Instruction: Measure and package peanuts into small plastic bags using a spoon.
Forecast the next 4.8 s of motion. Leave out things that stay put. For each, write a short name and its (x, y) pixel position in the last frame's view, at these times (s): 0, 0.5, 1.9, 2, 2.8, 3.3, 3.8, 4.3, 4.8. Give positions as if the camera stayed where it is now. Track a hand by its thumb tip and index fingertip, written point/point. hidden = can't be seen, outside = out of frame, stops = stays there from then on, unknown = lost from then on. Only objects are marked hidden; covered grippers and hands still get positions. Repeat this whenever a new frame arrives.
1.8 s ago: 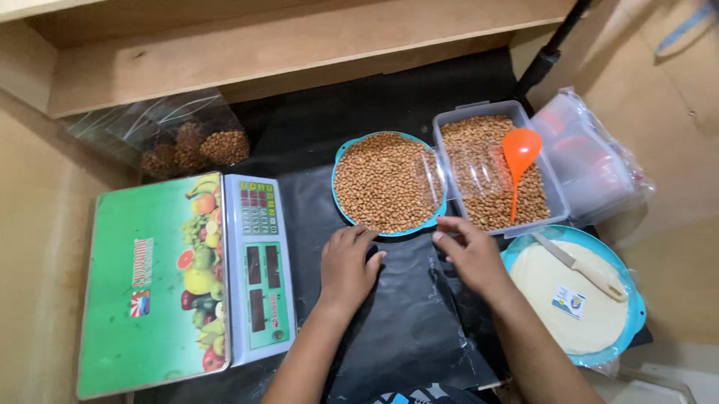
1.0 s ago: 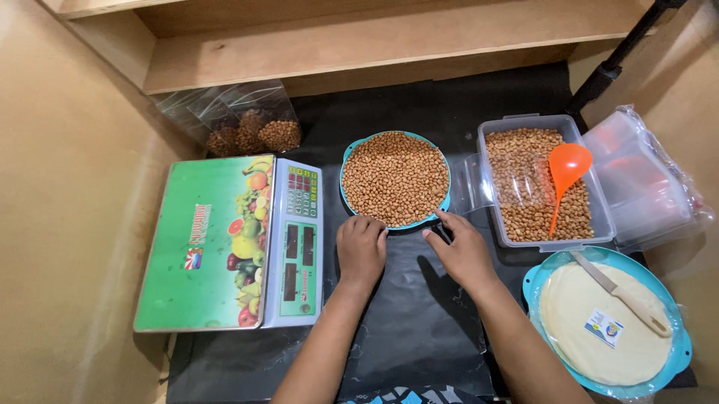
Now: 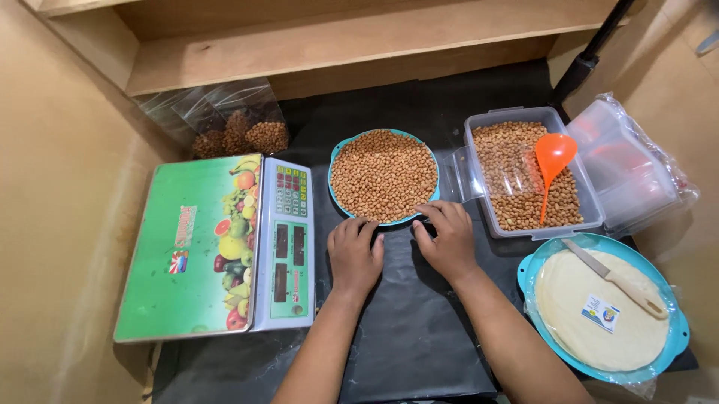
clear rectangular tub of peanuts: (528, 174) (528, 174) (520, 174) (521, 174) (500, 163) stops
teal plate with flat wrappers and knife: (602, 309) (602, 309) (602, 309) (602, 309) (592, 308) (588, 302) (594, 290) stops
left hand: (381, 238)/(375, 223) (380, 236)/(374, 221) (495, 234)/(494, 230) (494, 232)/(493, 228) (531, 280)/(530, 259) (521, 272)/(516, 258) (523, 264)/(517, 247) (449, 244)/(439, 224) (514, 204)/(514, 131)
right hand: (416, 225)/(417, 208) (415, 222)/(415, 210) (571, 233)/(586, 211) (567, 233)/(581, 210) (645, 318)/(669, 305) (641, 305)/(672, 304) (635, 289)/(666, 286) (564, 158)/(579, 147) (549, 166)/(558, 152)

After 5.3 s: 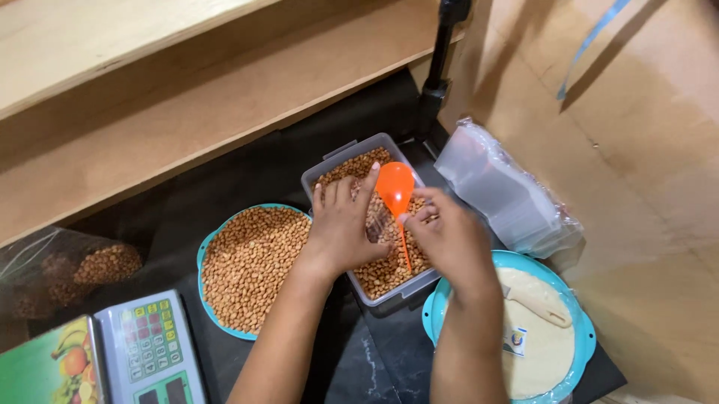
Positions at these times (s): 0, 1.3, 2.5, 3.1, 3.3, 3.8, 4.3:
clear plastic zip bag: (384, 222) (256, 274) (247, 250) (244, 250) (246, 255) (236, 258) (272, 239)
left hand: (389, 250)/(372, 163) (285, 321)/(247, 288) (286, 301)/(282, 278) (290, 302)/(284, 282) (290, 306)/(284, 284) (293, 307)/(282, 289) (291, 304)/(279, 281)
right hand: (403, 220)/(414, 195) (315, 275)/(313, 265) (289, 316)/(272, 289) (291, 313)/(268, 289) (297, 315)/(276, 286) (300, 310)/(273, 289) (304, 305)/(279, 284)

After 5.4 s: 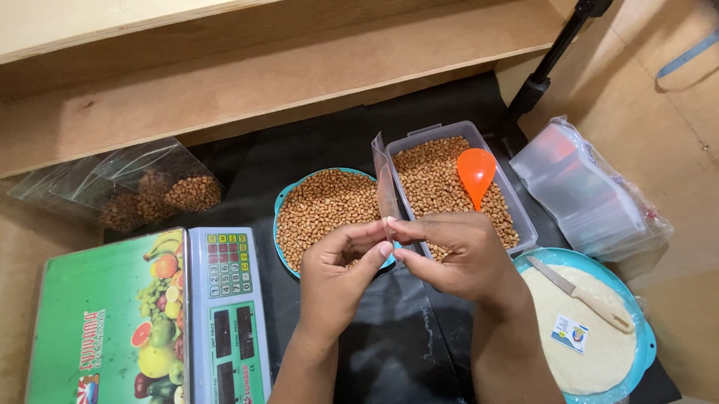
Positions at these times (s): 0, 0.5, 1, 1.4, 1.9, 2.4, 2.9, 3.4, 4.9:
clear plastic zip bag: (385, 185) (388, 179) (378, 174) (396, 170) (386, 177) (384, 174) (389, 173) (384, 188) (352, 210)
left hand: (385, 247)/(384, 222) (383, 245)/(381, 221) (388, 245)/(382, 217) (391, 246)/(383, 219) (393, 249)/(384, 220) (393, 247)/(382, 218) (394, 246)/(383, 215) (387, 242)/(369, 210) (384, 235)/(374, 213)
right hand: (401, 254)/(393, 219) (396, 254)/(391, 220) (402, 252)/(390, 225) (398, 254)/(389, 227) (402, 253)/(389, 229) (405, 255)/(389, 226) (405, 254)/(387, 223) (403, 250)/(387, 217) (394, 231)/(400, 223)

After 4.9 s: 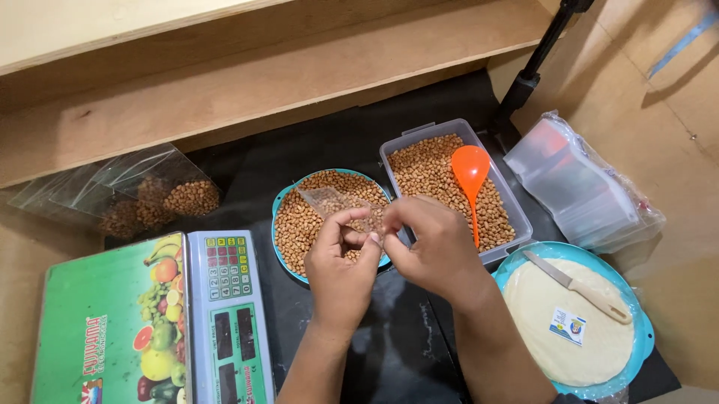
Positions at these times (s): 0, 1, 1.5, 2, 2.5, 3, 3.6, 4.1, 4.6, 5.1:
clear plastic zip bag: (343, 210) (355, 202) (429, 216) (365, 197) (392, 221) (395, 238) (396, 242) (480, 230) (408, 230) (297, 259)
orange plastic spoon: (471, 180) (471, 180) (471, 180) (471, 180) (471, 180) (471, 180) (471, 180) (471, 180) (473, 176) (361, 235)
left hand: (376, 234)/(365, 212) (375, 237)/(373, 241) (350, 223)/(372, 196) (375, 222)/(356, 195) (418, 282)/(405, 216) (431, 284)/(376, 198) (437, 279)/(371, 201) (499, 257)/(467, 178) (439, 270)/(389, 187) (319, 298)/(264, 213)
right hand: (385, 230)/(391, 221) (395, 229)/(396, 235) (502, 208)/(487, 233) (401, 221)/(410, 186) (407, 239)/(400, 185) (408, 246)/(386, 210) (426, 237)/(406, 204) (541, 213)/(545, 190) (527, 215)/(519, 188) (463, 276)/(451, 266)

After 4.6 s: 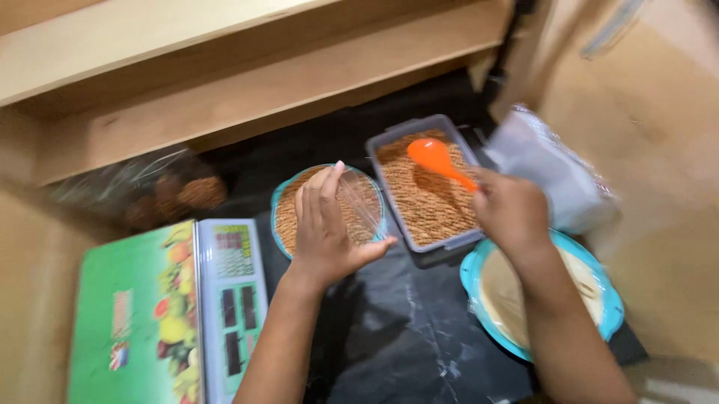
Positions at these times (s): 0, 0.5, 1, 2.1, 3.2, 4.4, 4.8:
clear plastic zip bag: (362, 204) (270, 233) (311, 253) (388, 254) (172, 281) (405, 195) (492, 215)
orange plastic spoon: (438, 162) (328, 213) (332, 247) (387, 244) (217, 255) (454, 209) (502, 226)
left hand: (394, 241)/(339, 166) (292, 268)/(239, 193) (321, 290)/(299, 212) (386, 289)/(367, 211) (200, 305)/(123, 251) (437, 250)/(448, 167) (477, 264)/(507, 185)
right hand: (481, 193)/(474, 169) (406, 241)/(393, 231) (388, 253)/(373, 238) (397, 250)/(403, 238) (198, 278)/(199, 254) (472, 225)/(481, 203) (527, 238)/(540, 220)

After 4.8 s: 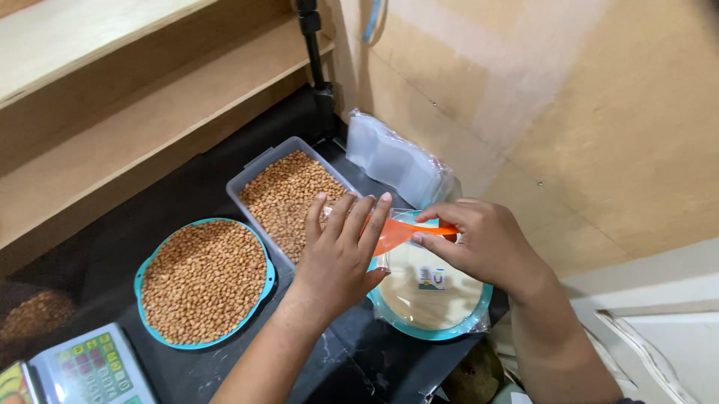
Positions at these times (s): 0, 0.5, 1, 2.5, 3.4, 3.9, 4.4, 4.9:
clear plastic zip bag: (382, 228) (291, 246) (133, 339) (128, 313) (162, 275) (161, 276) (157, 279) (156, 278)
orange plastic spoon: (400, 232) (352, 238) (140, 332) (135, 325) (158, 276) (164, 266) (152, 268) (133, 266)
left hand: (385, 276)/(384, 197) (341, 278)/(334, 209) (175, 344)/(99, 305) (229, 313)/(210, 258) (63, 336)/(133, 233) (63, 330)/(131, 241) (48, 328)/(119, 243) (67, 305)/(124, 245)
right hand: (415, 241)/(423, 222) (362, 252)/(369, 229) (150, 338)/(119, 296) (234, 290)/(240, 293) (224, 272)/(211, 274) (219, 256)/(231, 252) (222, 261)/(240, 259) (207, 267)/(225, 265)

